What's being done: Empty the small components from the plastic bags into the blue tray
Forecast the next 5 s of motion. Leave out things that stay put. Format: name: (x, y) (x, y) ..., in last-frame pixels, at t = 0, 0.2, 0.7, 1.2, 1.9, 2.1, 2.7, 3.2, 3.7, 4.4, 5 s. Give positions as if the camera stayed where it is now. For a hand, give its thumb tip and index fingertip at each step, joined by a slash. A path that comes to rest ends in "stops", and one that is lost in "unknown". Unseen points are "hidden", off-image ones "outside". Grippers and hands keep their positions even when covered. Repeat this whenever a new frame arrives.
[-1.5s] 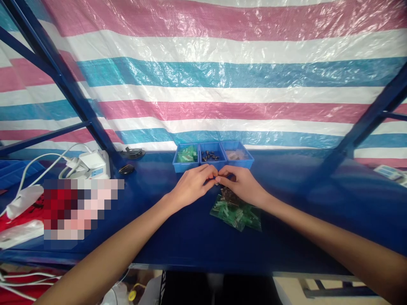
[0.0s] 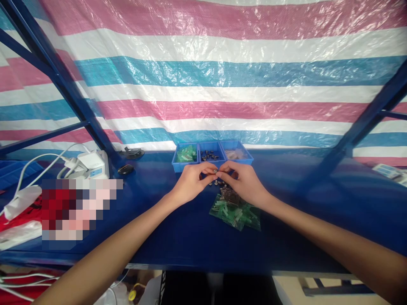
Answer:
small black component: (217, 173) (217, 173) (216, 173) (215, 175) (216, 173) (215, 174) (214, 150) hidden hidden hidden hidden
left hand: (218, 176)/(218, 171) (218, 175)/(219, 175) (218, 177)/(220, 179) (215, 176)/(218, 178) (213, 176)/(217, 175) (214, 178)/(215, 177) (209, 174)/(213, 171) (212, 186)/(213, 179) (206, 180)/(208, 179) (209, 183)/(212, 178) (214, 184)/(216, 177)
right hand: (218, 172)/(219, 177) (218, 171)/(220, 175) (221, 172)/(218, 173) (217, 177)/(216, 179) (218, 174)/(220, 174) (216, 175)/(218, 176) (218, 152)/(213, 150) (218, 181)/(216, 185) (217, 182)/(215, 186) (216, 182)/(213, 183) (216, 180)/(217, 182)

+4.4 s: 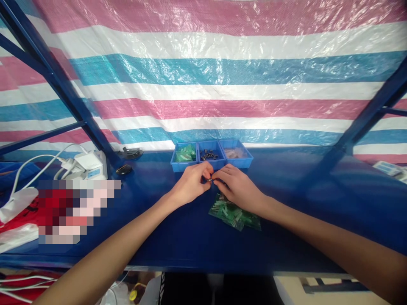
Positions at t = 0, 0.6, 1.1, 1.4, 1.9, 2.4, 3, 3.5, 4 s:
small black component: (211, 179) (212, 178) (214, 176) (215, 173) stops
left hand: (208, 182)/(212, 177) (213, 183)/(215, 176) (212, 179)/(215, 175) (211, 175)/(218, 172) (216, 174)/(218, 171) (215, 169)/(216, 169) (217, 172)/(219, 171) (216, 174)/(215, 180) (217, 177)/(217, 174)
right hand: (216, 181)/(212, 183) (215, 179)/(216, 182) (217, 178)/(216, 182) (218, 176)/(216, 180) (216, 171)/(216, 178) (215, 174)/(216, 176) (217, 167)/(221, 178) (218, 171)/(220, 179) (219, 168)/(226, 180)

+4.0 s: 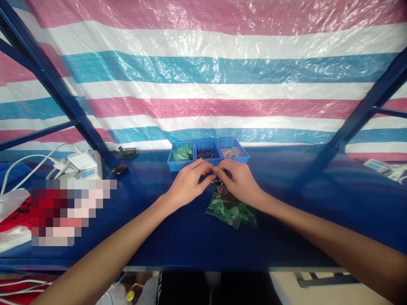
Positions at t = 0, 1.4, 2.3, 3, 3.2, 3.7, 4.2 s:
small black component: (214, 170) (212, 168) (212, 168) (210, 162) (209, 151) (207, 152) hidden
left hand: (214, 176)/(213, 173) (213, 173)/(213, 169) (211, 169)/(210, 171) (204, 164)/(209, 164) (200, 166)/(205, 164) (197, 168)/(204, 165) (199, 168)/(205, 168)
right hand: (215, 167)/(222, 179) (214, 168)/(218, 174) (214, 169)/(213, 172) (213, 164)/(212, 166) (211, 153)/(212, 155) (208, 153)/(210, 155) (216, 162)/(215, 165)

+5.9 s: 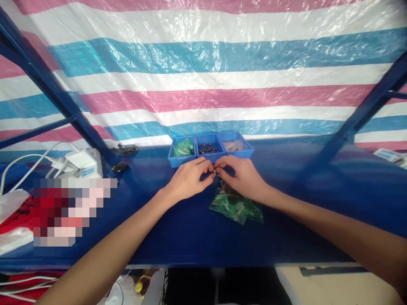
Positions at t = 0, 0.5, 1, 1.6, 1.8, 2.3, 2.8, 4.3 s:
small black component: (214, 169) (215, 169) (215, 167) (215, 164) (215, 163) (215, 167) (215, 168) (217, 160)
left hand: (213, 175)/(211, 173) (214, 173)/(207, 175) (213, 167)/(209, 170) (211, 169)/(213, 164) (213, 168)/(213, 165) (211, 166)/(213, 168) (215, 171)/(210, 175) (212, 171)/(212, 170)
right hand: (219, 169)/(215, 170) (220, 169)/(212, 170) (217, 169)/(216, 170) (219, 164)/(216, 169) (219, 164)/(217, 171) (217, 169)/(217, 174) (217, 167)/(217, 174) (222, 160)/(220, 162)

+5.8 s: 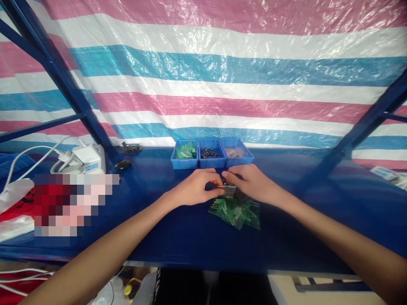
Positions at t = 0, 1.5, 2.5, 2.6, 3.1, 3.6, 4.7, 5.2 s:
small clear plastic bag of dark components: (228, 191) (220, 169) (220, 170) (220, 170) (222, 172) (221, 166) hidden hidden
left hand: (224, 191)/(223, 191) (215, 172)/(217, 170) (214, 171)/(217, 171) (214, 171)/(218, 171) (217, 176)/(219, 170) (215, 169)/(218, 161) (218, 183)/(222, 180) (217, 183)/(217, 182)
right hand: (223, 172)/(237, 186) (221, 171)/(222, 166) (223, 167)/(224, 165) (222, 170)/(223, 165) (223, 168)/(224, 166) (226, 167)/(227, 172) (227, 179)/(224, 182) (224, 180)/(221, 183)

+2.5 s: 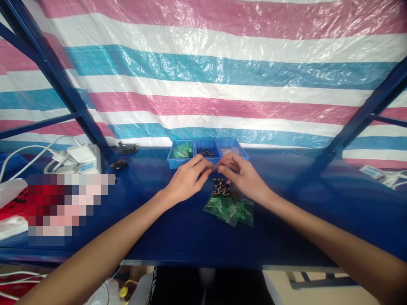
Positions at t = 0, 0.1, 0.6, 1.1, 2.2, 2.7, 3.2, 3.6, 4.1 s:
left hand: (209, 171)/(213, 170) (209, 170)/(213, 170) (213, 175)/(215, 169) (211, 169)/(213, 161) (214, 182)/(217, 180) (213, 182)/(212, 181) (215, 177)/(218, 176) (214, 174)/(219, 173) (216, 175)/(215, 175)
right hand: (218, 166)/(219, 164) (217, 169)/(218, 165) (218, 168)/(220, 166) (221, 166)/(222, 171) (222, 179)/(220, 182) (219, 179)/(217, 182) (219, 179)/(217, 180) stops

